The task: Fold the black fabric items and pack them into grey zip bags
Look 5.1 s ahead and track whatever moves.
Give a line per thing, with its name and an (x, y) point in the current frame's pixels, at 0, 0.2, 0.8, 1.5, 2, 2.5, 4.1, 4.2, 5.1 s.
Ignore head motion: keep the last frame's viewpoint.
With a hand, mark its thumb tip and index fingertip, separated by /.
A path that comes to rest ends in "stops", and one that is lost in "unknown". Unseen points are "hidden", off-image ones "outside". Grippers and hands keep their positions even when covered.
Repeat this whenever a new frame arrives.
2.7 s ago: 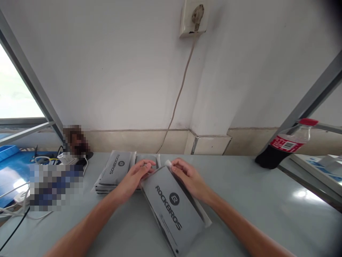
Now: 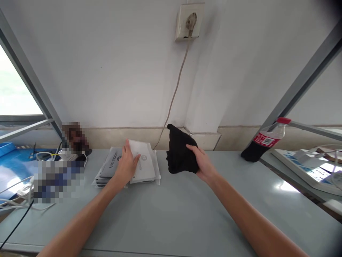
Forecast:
grey ROCKBROS zip bag: (142, 163) (146, 169) (144, 163) (145, 164) (145, 165) (145, 165) (166, 169) (166, 169) (157, 161)
grey ROCKBROS zip bag: hidden hidden hidden hidden hidden hidden (137, 162) (135, 163) (134, 192)
black fabric item: (181, 151) (178, 174) (185, 173) (182, 169) (203, 224) (200, 189) (234, 185) stops
left hand: (139, 153)/(130, 141) (141, 160)/(143, 153) (150, 170)/(150, 168) (148, 170)/(149, 167) (157, 180)/(165, 179) (177, 213)/(176, 196) (148, 170)/(142, 172) (150, 172)/(139, 173) (140, 166)/(137, 165)
right hand: (186, 145)/(180, 147) (180, 158)/(184, 159) (193, 161)/(197, 167) (195, 169)/(196, 176) (216, 212)/(207, 203) (208, 155)/(206, 150) (182, 170)/(175, 166) (180, 170)/(174, 164) (173, 172)/(167, 166)

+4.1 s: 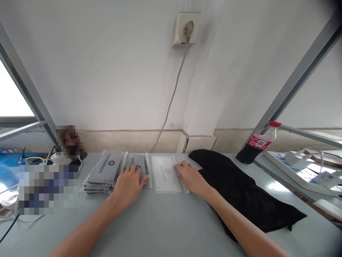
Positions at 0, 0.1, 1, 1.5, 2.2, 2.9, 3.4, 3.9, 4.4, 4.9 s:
grey ROCKBROS zip bag: (166, 173) (166, 173) (157, 165) (157, 165) (157, 165) (157, 165) hidden hidden hidden hidden
grey ROCKBROS zip bag: (136, 167) (134, 167) (133, 199) (170, 213) (141, 183) (155, 204) (160, 176) (147, 175) (153, 174) (138, 171)
black fabric item: hidden hidden hidden hidden hidden hidden hidden (201, 151) (196, 152) (183, 159)
left hand: (147, 175)/(140, 177) (149, 176)/(137, 178) (138, 170)/(136, 170) (164, 185)/(160, 178) (131, 147)/(128, 156) (150, 164)/(151, 171) (149, 164)/(152, 173) (144, 167)/(133, 155) (162, 188)/(162, 174) (163, 194)/(168, 183)
right hand: (181, 174)/(173, 169) (179, 173)/(172, 168) (172, 176)/(166, 170) (164, 173)/(167, 180) (169, 184)/(180, 190) (159, 202)/(161, 199) (164, 174)/(160, 170) (199, 152)/(199, 146) (197, 150)/(199, 143) (188, 156)/(188, 147)

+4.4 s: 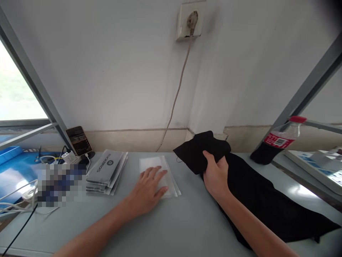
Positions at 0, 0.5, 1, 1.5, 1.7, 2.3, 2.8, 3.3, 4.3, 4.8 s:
grey ROCKBROS zip bag: (155, 173) (141, 170) (135, 164) stops
black fabric item: (202, 151) (188, 159) (183, 174) (169, 179) (167, 201) (183, 206) (186, 211) (175, 181) (182, 203) (187, 201)
left hand: (166, 187)/(167, 173) (167, 194)/(173, 183) (152, 172)/(153, 169) (149, 173)/(149, 171) (147, 174)/(149, 172) (155, 181)/(164, 180) (163, 196)/(169, 181) (162, 199)/(168, 180) (177, 216)/(177, 189) (175, 207)/(169, 182)
right hand: (204, 149)/(206, 142) (194, 155)/(194, 146) (185, 165)/(182, 163) (173, 182)/(173, 183) (179, 168)/(178, 178) (179, 181)/(181, 181) (180, 187)/(184, 188) (184, 164)/(182, 159) (188, 154)/(192, 147) (187, 168)/(188, 161)

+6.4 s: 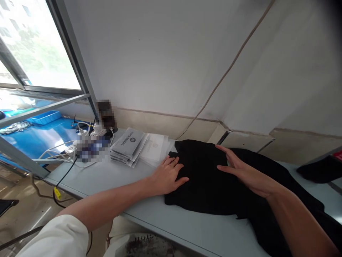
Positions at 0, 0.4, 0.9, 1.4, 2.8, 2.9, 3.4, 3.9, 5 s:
grey ROCKBROS zip bag: (128, 143) (128, 143) (128, 143) (128, 143) (150, 145) (165, 154) (188, 187) (202, 202) (191, 188)
black fabric item: (206, 180) (206, 181) (207, 179) (302, 205) stops
left hand: (189, 180)/(183, 166) (187, 178)/(185, 166) (184, 170)/(185, 163) (182, 169)/(184, 164) (156, 130)/(151, 123) (167, 137)/(160, 131) (180, 153)/(177, 148) (189, 165)/(185, 170) (180, 150)/(177, 155)
right hand: (216, 163)/(216, 145) (216, 163)/(207, 155) (220, 169)/(217, 143) unknown

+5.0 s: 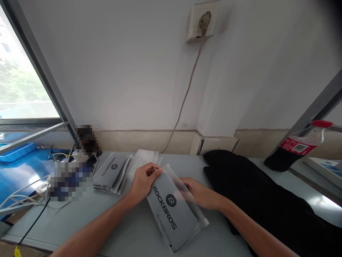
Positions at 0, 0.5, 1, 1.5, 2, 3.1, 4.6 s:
grey ROCKBROS zip bag: (172, 208) (167, 168) (146, 167) (145, 165) (143, 163) stops
black fabric item: hidden (184, 173) (181, 174) (176, 177) (185, 216) (184, 198) (187, 189)
left hand: (162, 167)/(161, 172) (157, 163)/(154, 165) (140, 167)/(146, 162) (153, 174)/(151, 167) (151, 175)/(150, 169) (150, 179)/(159, 187) (152, 175)/(152, 168)
right hand: (173, 195)/(171, 197) (184, 164)/(179, 162) (188, 162)/(181, 159) (180, 186)/(182, 186) (189, 170)/(189, 175) (202, 180)/(199, 178) (185, 193)/(182, 171)

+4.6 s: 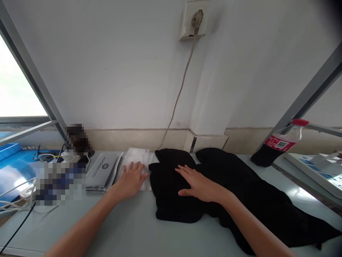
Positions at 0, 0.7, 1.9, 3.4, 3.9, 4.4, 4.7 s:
grey ROCKBROS zip bag: (103, 170) (103, 170) (103, 170) (103, 170) (107, 174) (124, 172) (162, 201)
black fabric item: (179, 187) (179, 186) (178, 185) (243, 193) stops
left hand: (145, 174)/(146, 167) (150, 171)/(150, 161) (149, 172)/(143, 162) (149, 174)/(144, 165) (117, 159)/(107, 155) (132, 155)/(128, 149) (161, 175)/(158, 166)
right hand: (177, 192)/(175, 169) (190, 170)/(190, 167) (190, 174)/(185, 171) (247, 169)/(247, 159) (163, 182)/(158, 174) (163, 177)/(158, 176) (165, 174)/(160, 179)

